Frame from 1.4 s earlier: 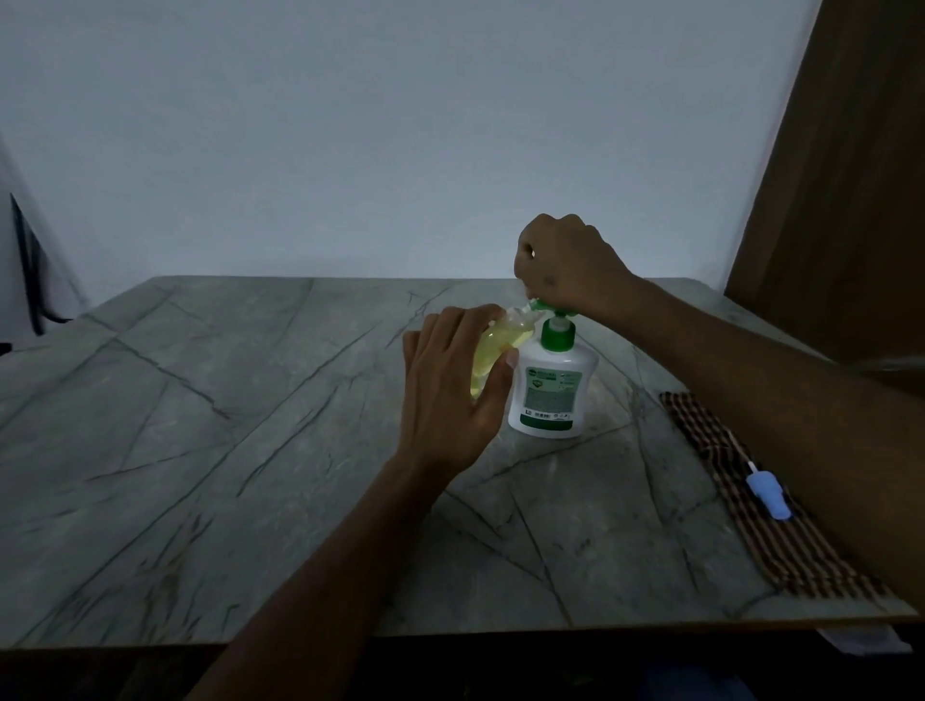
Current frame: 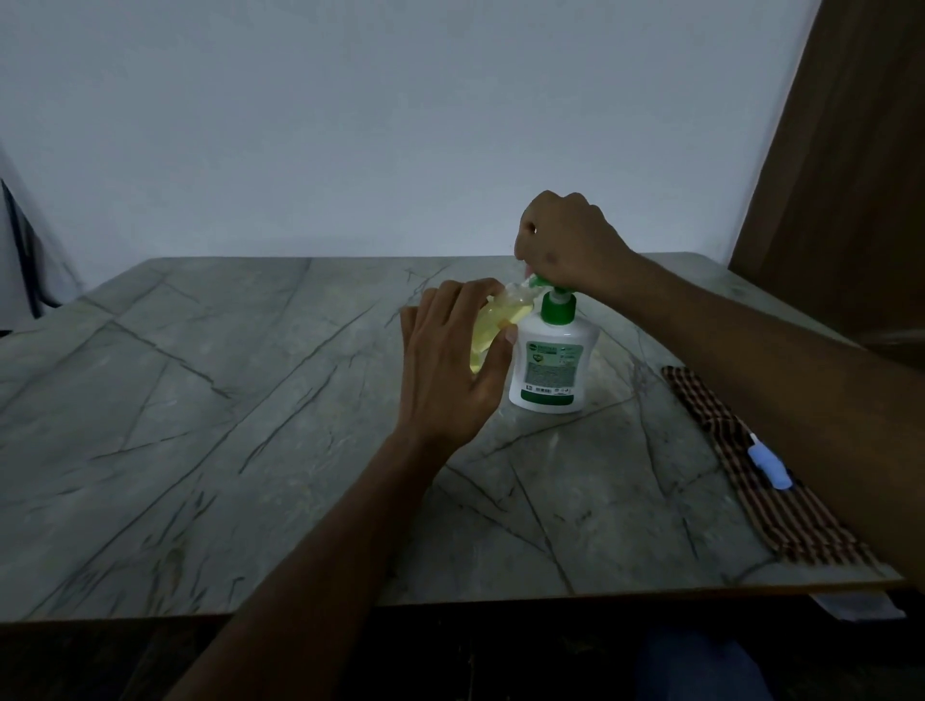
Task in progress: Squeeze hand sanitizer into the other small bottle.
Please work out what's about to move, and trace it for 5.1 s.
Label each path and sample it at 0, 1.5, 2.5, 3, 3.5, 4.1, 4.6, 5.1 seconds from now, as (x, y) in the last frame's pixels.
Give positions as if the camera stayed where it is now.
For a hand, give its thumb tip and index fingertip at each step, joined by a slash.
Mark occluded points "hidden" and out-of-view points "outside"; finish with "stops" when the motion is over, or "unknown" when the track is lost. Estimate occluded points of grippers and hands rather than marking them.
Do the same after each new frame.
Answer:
right hand: (529, 238)/(531, 245) (528, 236)/(530, 242) (526, 232)/(529, 239) (540, 208)/(538, 227) (542, 214)/(538, 231) (543, 209)/(536, 229) (539, 201)/(535, 225) (543, 206)/(546, 227)

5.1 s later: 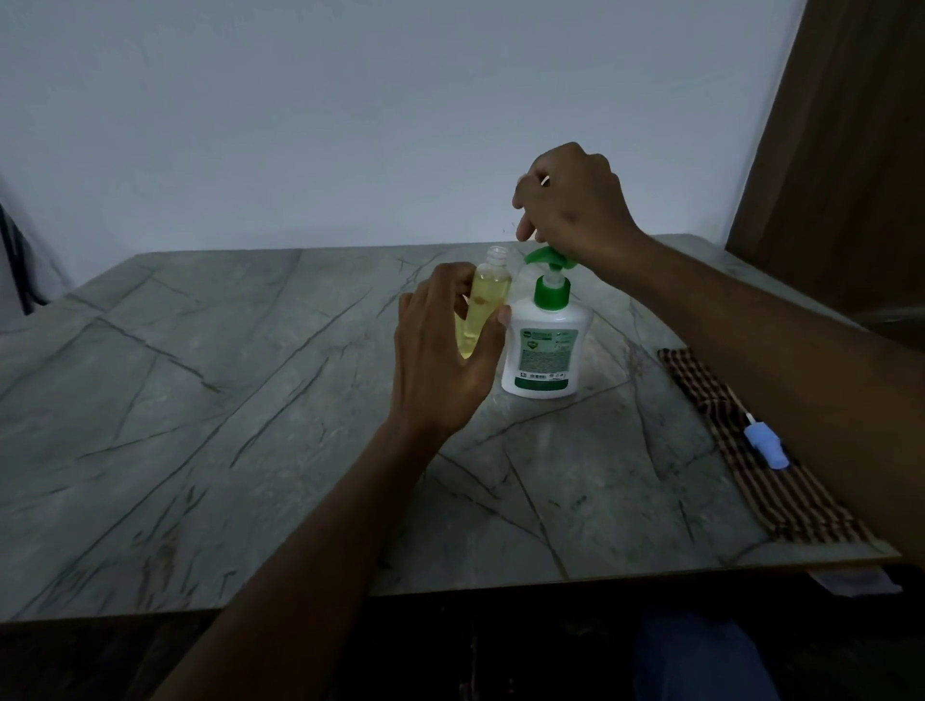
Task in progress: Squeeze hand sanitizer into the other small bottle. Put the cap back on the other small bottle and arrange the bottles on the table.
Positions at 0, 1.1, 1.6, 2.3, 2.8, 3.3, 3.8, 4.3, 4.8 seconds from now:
small clear bottle of yellow liquid (takes the blue cap): (484, 301) (496, 311) (499, 304) (427, 419) (412, 455) stops
blue spray cap with dip tube: (765, 444) (765, 444) (765, 444) (765, 444) (735, 450) (697, 458) (492, 340) (435, 316) (402, 383)
left hand: (499, 303)/(478, 283) (513, 316)/(494, 293) (518, 315)/(491, 292) (451, 433)/(420, 399) (431, 472)/(411, 441) (434, 473)/(420, 442) (429, 477)/(418, 442) (429, 479)/(414, 441) (430, 478)/(412, 436)
right hand: (532, 187)/(536, 209) (624, 266)/(613, 277) (826, 446)/(823, 432) (780, 458)/(794, 449) unknown

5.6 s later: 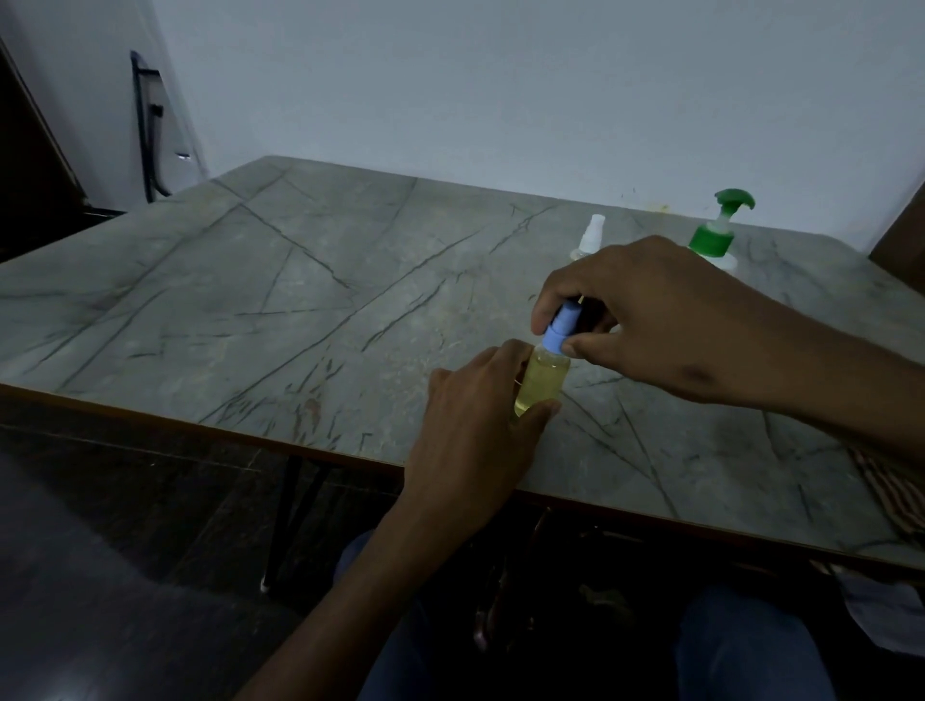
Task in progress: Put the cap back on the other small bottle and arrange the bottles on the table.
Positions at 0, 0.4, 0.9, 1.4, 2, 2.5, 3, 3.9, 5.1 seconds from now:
right hand: (555, 340)/(534, 327) (568, 348)/(513, 288) (563, 335)/(531, 330) (512, 323)/(580, 316) (558, 343)/(527, 329) (520, 340)/(568, 334) (563, 362)/(520, 329) (521, 329)/(551, 326) (537, 334)/(538, 334)

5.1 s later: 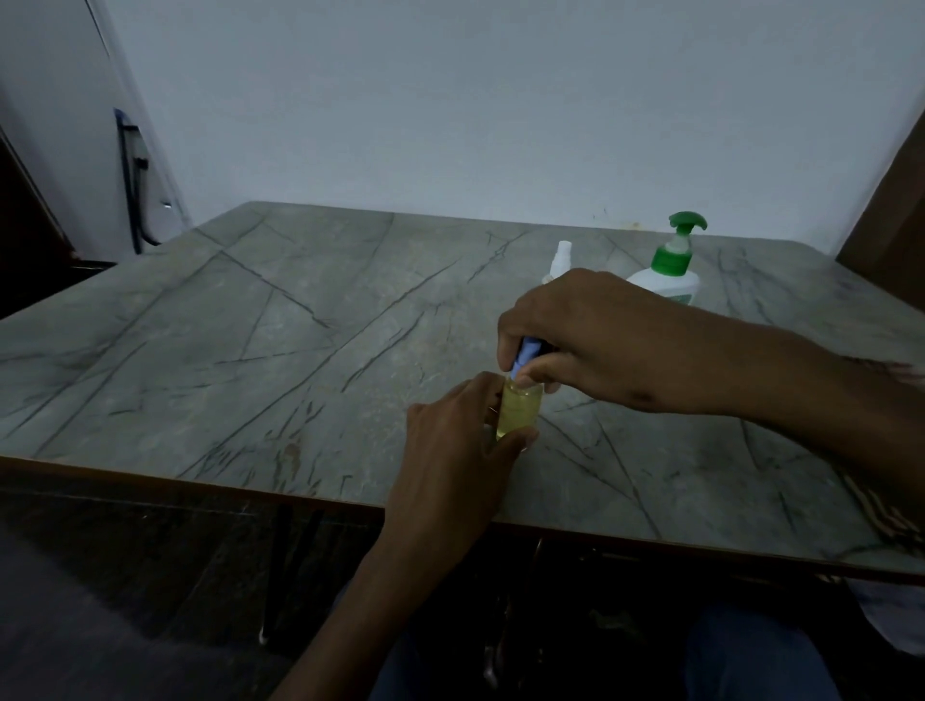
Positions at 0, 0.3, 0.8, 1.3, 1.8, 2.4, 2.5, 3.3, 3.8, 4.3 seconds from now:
small clear bottle of yellow liquid (takes the blue cap): (517, 409) (520, 410) (520, 409) (511, 397) (487, 336) stops
blue spray cap with dip tube: (526, 356) (526, 357) (522, 361) (513, 355) (488, 299) stops
small spray bottle with white cap: (558, 264) (558, 264) (558, 264) (558, 264) (558, 264) (558, 264) (558, 264) (566, 284) (530, 309) (527, 326)
left hand: (537, 424)/(517, 387) (538, 430)/(524, 395) (537, 422)/(522, 392) (523, 412)/(516, 393) (492, 351)/(483, 329) (493, 351)/(482, 328) (493, 354)/(481, 326) (511, 353)/(485, 309) (496, 357)/(481, 320) (488, 357)/(478, 332)
right hand: (508, 364)/(510, 364) (511, 363)/(513, 365) (541, 422)/(544, 383) (523, 411)/(521, 387) (498, 341)/(502, 335) (497, 349)/(501, 337) (508, 345)/(511, 326) (544, 317)/(580, 281) (520, 330)/(541, 304) (517, 346)/(538, 317)

